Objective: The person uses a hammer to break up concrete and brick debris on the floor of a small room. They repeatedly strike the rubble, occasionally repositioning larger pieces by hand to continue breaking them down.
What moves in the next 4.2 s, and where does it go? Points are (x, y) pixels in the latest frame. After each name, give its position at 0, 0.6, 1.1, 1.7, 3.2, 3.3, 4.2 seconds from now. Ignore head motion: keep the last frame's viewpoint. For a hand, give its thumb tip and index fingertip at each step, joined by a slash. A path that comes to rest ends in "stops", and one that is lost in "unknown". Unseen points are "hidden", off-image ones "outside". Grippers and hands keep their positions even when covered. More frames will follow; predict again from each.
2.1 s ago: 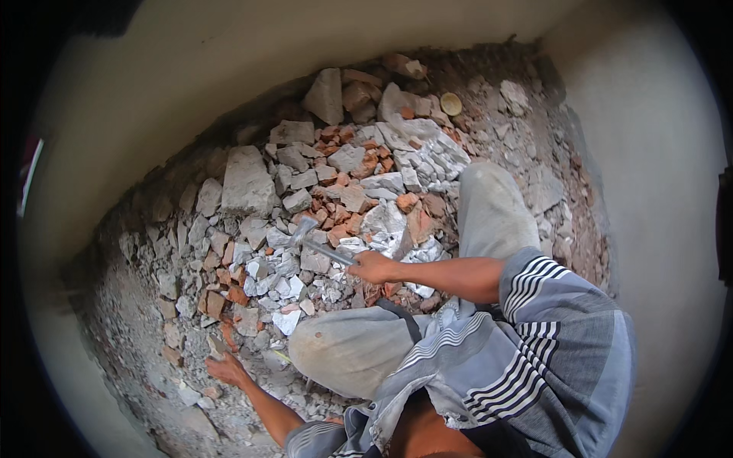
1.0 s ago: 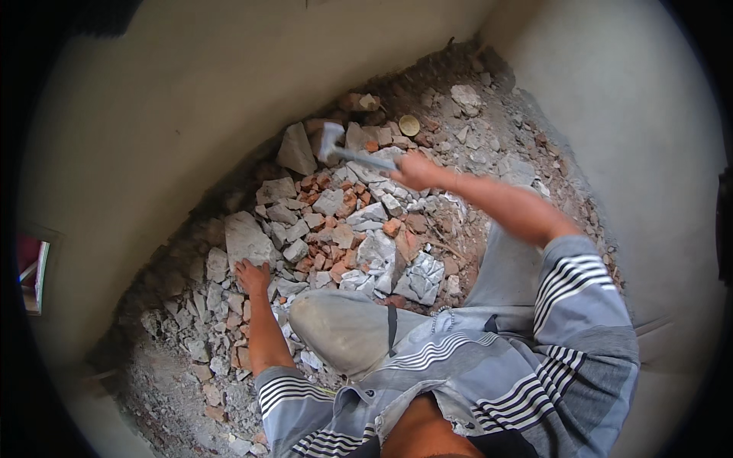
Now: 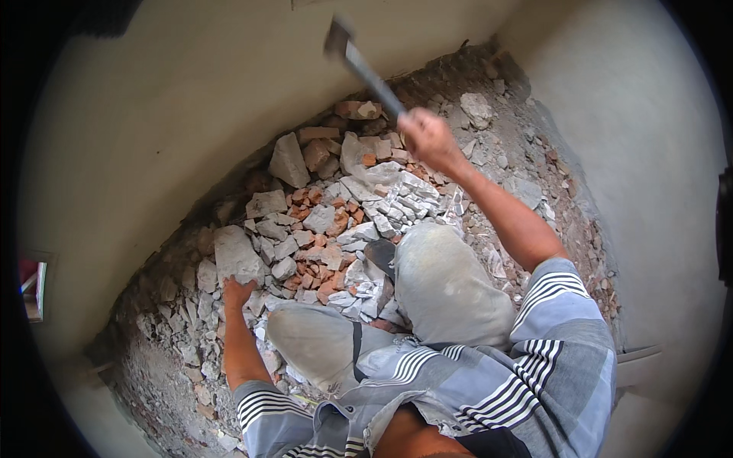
hammer with axe-like head: (369, 76) (387, 185) (409, 184) (397, 190) (399, 86) (481, 9) (383, 205)
right hand: (403, 125)/(408, 140) (399, 207)/(408, 207) (411, 191)/(422, 187) (407, 214)/(416, 216) (399, 184)/(411, 193) (429, 94)/(421, 89) (386, 223)/(393, 218)

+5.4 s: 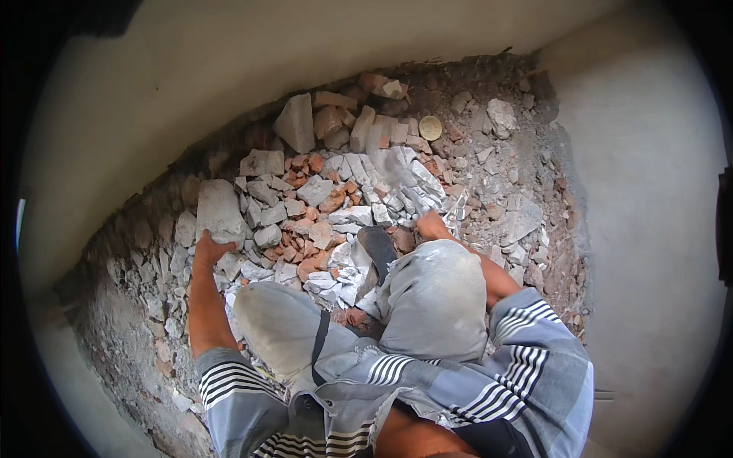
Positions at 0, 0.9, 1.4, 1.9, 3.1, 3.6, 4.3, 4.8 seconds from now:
hammer with axe-like head: (410, 192) (409, 71) (380, 174) (454, 91) (339, 90) (368, 163) stops
triangular grey concrete slab: (295, 123) (295, 123) (295, 123) (295, 123) (295, 123) (295, 123) (286, 130) (283, 134)
left hand: (234, 247)/(206, 232) (234, 243)/(206, 228) (234, 244)/(205, 229) (234, 247)/(205, 230) (235, 246)/(205, 232) (278, 138)/(263, 119) (263, 130)/(267, 117) (259, 157)/(258, 146)
right hand: (418, 182)/(423, 179) (408, 141)/(417, 147) (402, 206)/(405, 205) (419, 122)/(427, 123) (347, 144)/(354, 144) (370, 191)/(377, 194) (378, 193)/(381, 199) (377, 193)/(379, 198)

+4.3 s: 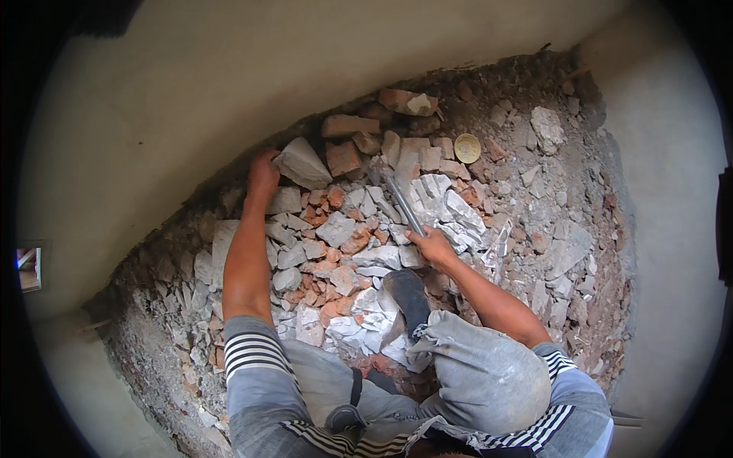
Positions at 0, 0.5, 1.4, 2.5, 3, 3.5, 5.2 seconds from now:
hammer with axe-like head: (400, 200) (400, 200) (346, 143) (366, 63) (339, 189) (339, 216) outside
triangular grey concrete slab: (301, 164) (297, 171) (284, 179) (269, 191) stops
left hand: (275, 167)/(278, 152) (272, 198)/(271, 185) (293, 209)/(285, 208) (256, 284)/(228, 272) stops
right hand: (407, 235)/(412, 240) (407, 234)/(410, 238) (360, 212)/(363, 215) (380, 147)/(387, 139) (356, 221)/(364, 223) (344, 238)/(356, 223) (432, 41)/(412, 47)

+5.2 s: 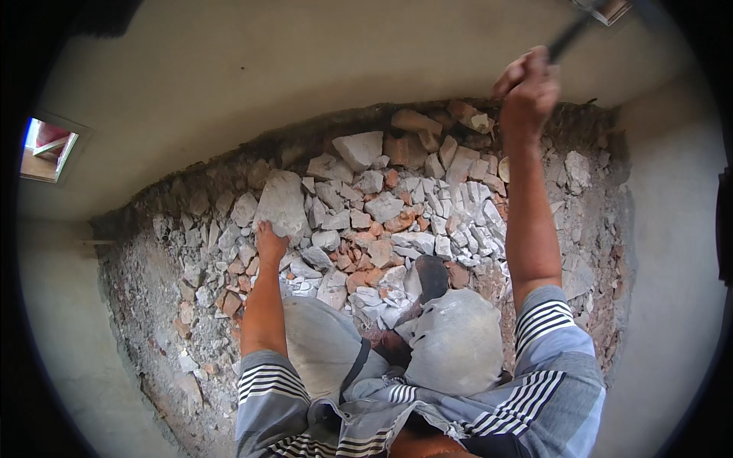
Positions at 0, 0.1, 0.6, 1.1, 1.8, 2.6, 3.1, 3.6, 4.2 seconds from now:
hammer with axe-like head: (573, 32) (618, 90) (498, 50) (397, 138) (417, 119) (480, 63) (367, 182) (437, 50) (521, 72)
right hand: (522, 78)/(506, 77) (514, 96)/(492, 91) (475, 107)/(470, 119) (397, 178)/(398, 175) (415, 163)/(415, 169) (457, 121)/(455, 129) (370, 204)/(372, 218) (439, 122)/(444, 121) (501, 123)/(495, 136)

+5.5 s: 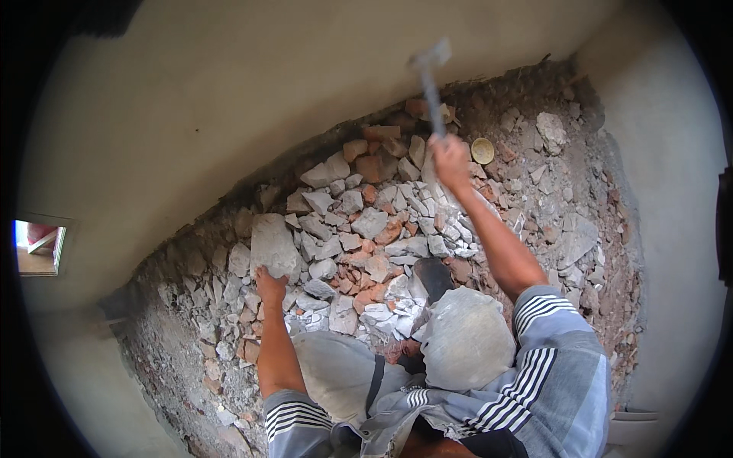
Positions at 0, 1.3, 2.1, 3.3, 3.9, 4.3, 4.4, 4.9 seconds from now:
hammer with axe-like head: (432, 97) (409, 173) (407, 221) stops
right hand: (433, 144)/(438, 150) (417, 205)/(421, 219) (393, 162)/(383, 149) unknown

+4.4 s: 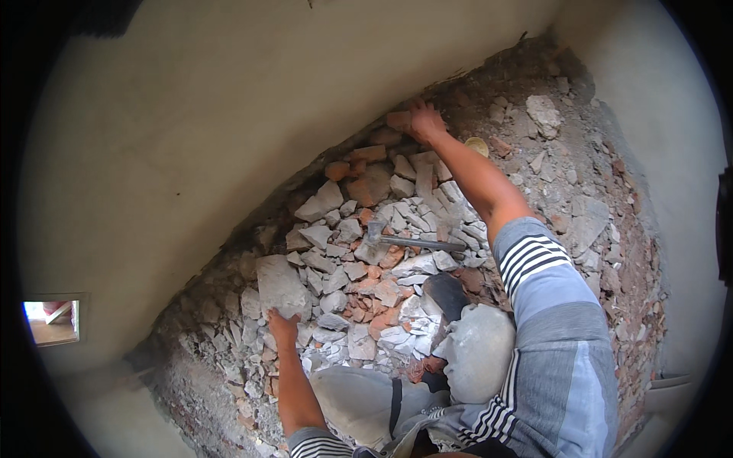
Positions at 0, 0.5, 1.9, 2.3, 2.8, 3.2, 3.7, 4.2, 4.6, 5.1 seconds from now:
hammer with axe-like head: (410, 242) (410, 242) (404, 244) (404, 238) (499, 119) (504, 58) (434, 138) (436, 156) (602, 104) (471, 60)
red brick with mortar patch: (403, 120) (407, 126) (410, 143) stops
right hand: (408, 129)/(412, 106) (408, 130)/(409, 122) (437, 260)/(436, 245) (422, 253)/(426, 262) (462, 155)/(470, 147) (491, 121)/(491, 132) (445, 172)/(452, 172) (441, 179)/(450, 181) (509, 116)/(505, 121) (475, 122)/(478, 126)

